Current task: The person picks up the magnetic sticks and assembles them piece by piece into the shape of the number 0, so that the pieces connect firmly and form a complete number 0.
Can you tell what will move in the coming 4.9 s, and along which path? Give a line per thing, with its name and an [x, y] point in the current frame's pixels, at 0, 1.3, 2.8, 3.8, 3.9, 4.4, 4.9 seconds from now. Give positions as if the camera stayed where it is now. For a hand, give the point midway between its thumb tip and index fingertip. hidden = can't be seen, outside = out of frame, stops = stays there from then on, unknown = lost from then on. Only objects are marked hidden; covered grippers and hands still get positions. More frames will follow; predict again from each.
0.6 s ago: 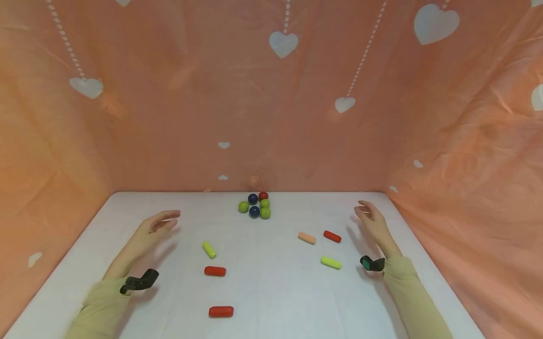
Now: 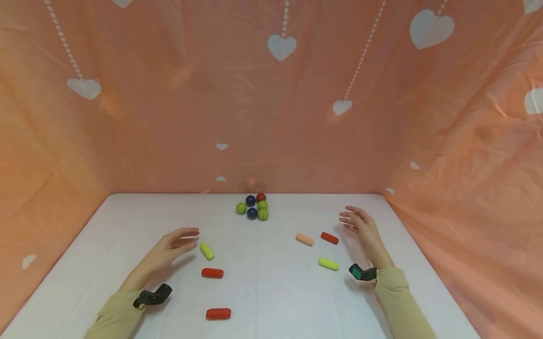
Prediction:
lime-yellow magnetic stick: [207, 251] [210, 250] [210, 248] [227, 236] [232, 235] [247, 230] [252, 230]
green magnetic ball: [263, 215] [263, 215] [263, 218] [270, 228] [270, 228] [267, 229] [266, 230]
left hand: [193, 238] [207, 250] [208, 249] [223, 239] [229, 237] [243, 231] [247, 230]
right hand: [345, 210] [289, 206] [257, 215] [264, 227] [264, 227] [261, 229] [260, 230]

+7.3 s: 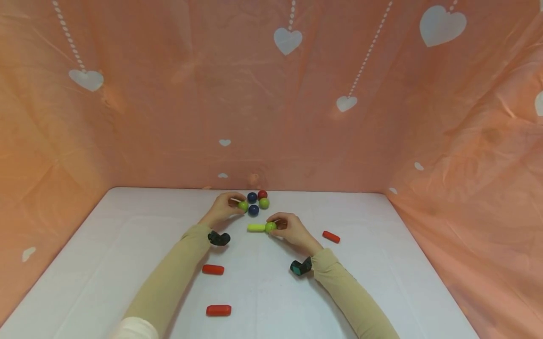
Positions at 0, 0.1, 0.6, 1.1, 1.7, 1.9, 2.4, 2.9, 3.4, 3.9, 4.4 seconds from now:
green magnetic ball: [243, 206] [244, 207] [235, 210] [232, 222] [242, 226] stops
red magnetic stick: [213, 269] [213, 269] [213, 269] [213, 269] [213, 269] [213, 269] [213, 269] [213, 269] [213, 269] [213, 268] [219, 257]
left hand: [242, 206] [242, 207] [233, 208] [231, 220] [240, 224] [241, 224] [241, 223] [225, 229] [211, 258] [212, 268] [220, 259]

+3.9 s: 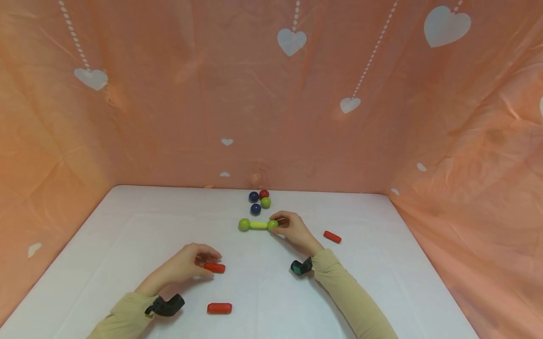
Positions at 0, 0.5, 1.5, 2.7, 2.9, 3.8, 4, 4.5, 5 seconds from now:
red magnetic stick: [215, 267] [221, 256] [241, 242] stops
left hand: [214, 267] [222, 258] [239, 241] [239, 236] stops
right hand: [267, 225] [267, 225] [267, 225] [267, 225] [267, 225] [266, 206] [264, 200] [261, 201] [261, 207]

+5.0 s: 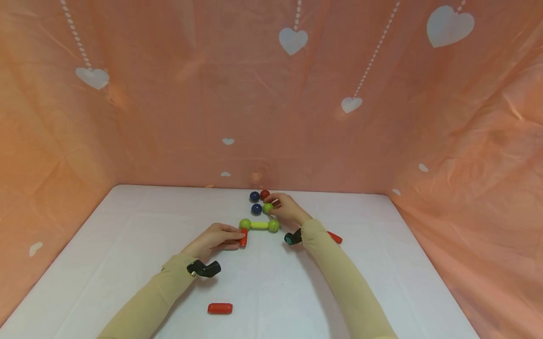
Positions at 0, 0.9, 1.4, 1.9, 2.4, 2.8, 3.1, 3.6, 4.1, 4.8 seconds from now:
green magnetic ball: [268, 208] [264, 228] [254, 247] [247, 250] stops
left hand: [239, 236] [240, 236] [240, 237] [240, 237] [239, 236] [239, 236] [240, 235] [240, 234] [239, 235] [222, 263]
right hand: [262, 207] [260, 228] [251, 247] [245, 247] [242, 247] [247, 246] [265, 228] [271, 221] stops

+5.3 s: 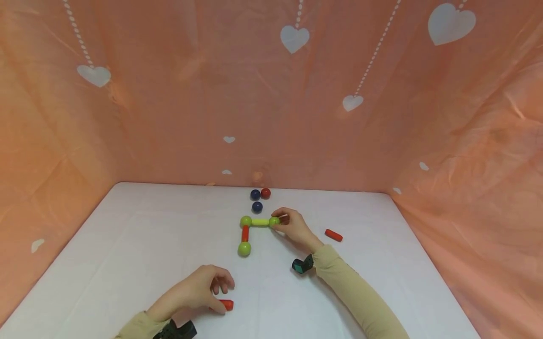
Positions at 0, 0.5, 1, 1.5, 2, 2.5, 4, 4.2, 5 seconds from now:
red magnetic stick: [223, 305] [224, 303] [239, 277] [244, 266] stops
dark blue magnetic ball: [257, 207] [257, 207] [257, 207] [257, 207] [257, 207] [257, 207] [259, 205] [260, 207] [256, 270]
left hand: [227, 300] [225, 303] [239, 273] [241, 262] stops
right hand: [268, 222] [268, 222] [268, 222] [268, 222] [268, 221] [266, 213] [253, 205] [255, 206] [253, 266]

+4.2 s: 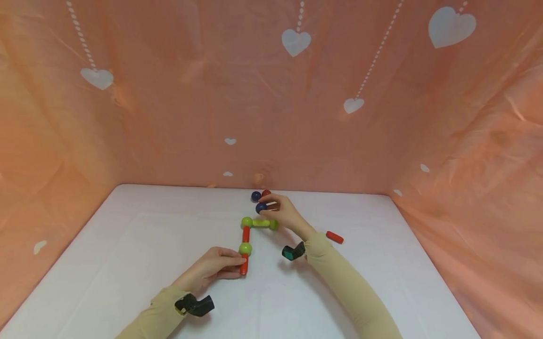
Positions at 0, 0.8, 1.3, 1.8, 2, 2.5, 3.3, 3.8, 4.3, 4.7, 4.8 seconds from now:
dark blue magnetic ball: [261, 208] [257, 271] [249, 281] [245, 280] stops
lime-yellow magnetic stick: hidden [332, 263] [332, 263] [332, 263] [332, 263] [332, 263] [332, 263] [332, 263] [331, 261] [310, 258] [301, 259]
left hand: [242, 261] [242, 260] [242, 260] [241, 260] [241, 260] [241, 265] [240, 270] stops
right hand: [256, 208] [254, 267] [246, 272] [243, 272] [244, 273] [244, 274] [310, 245] [331, 257] [328, 263] [306, 260] [298, 261]

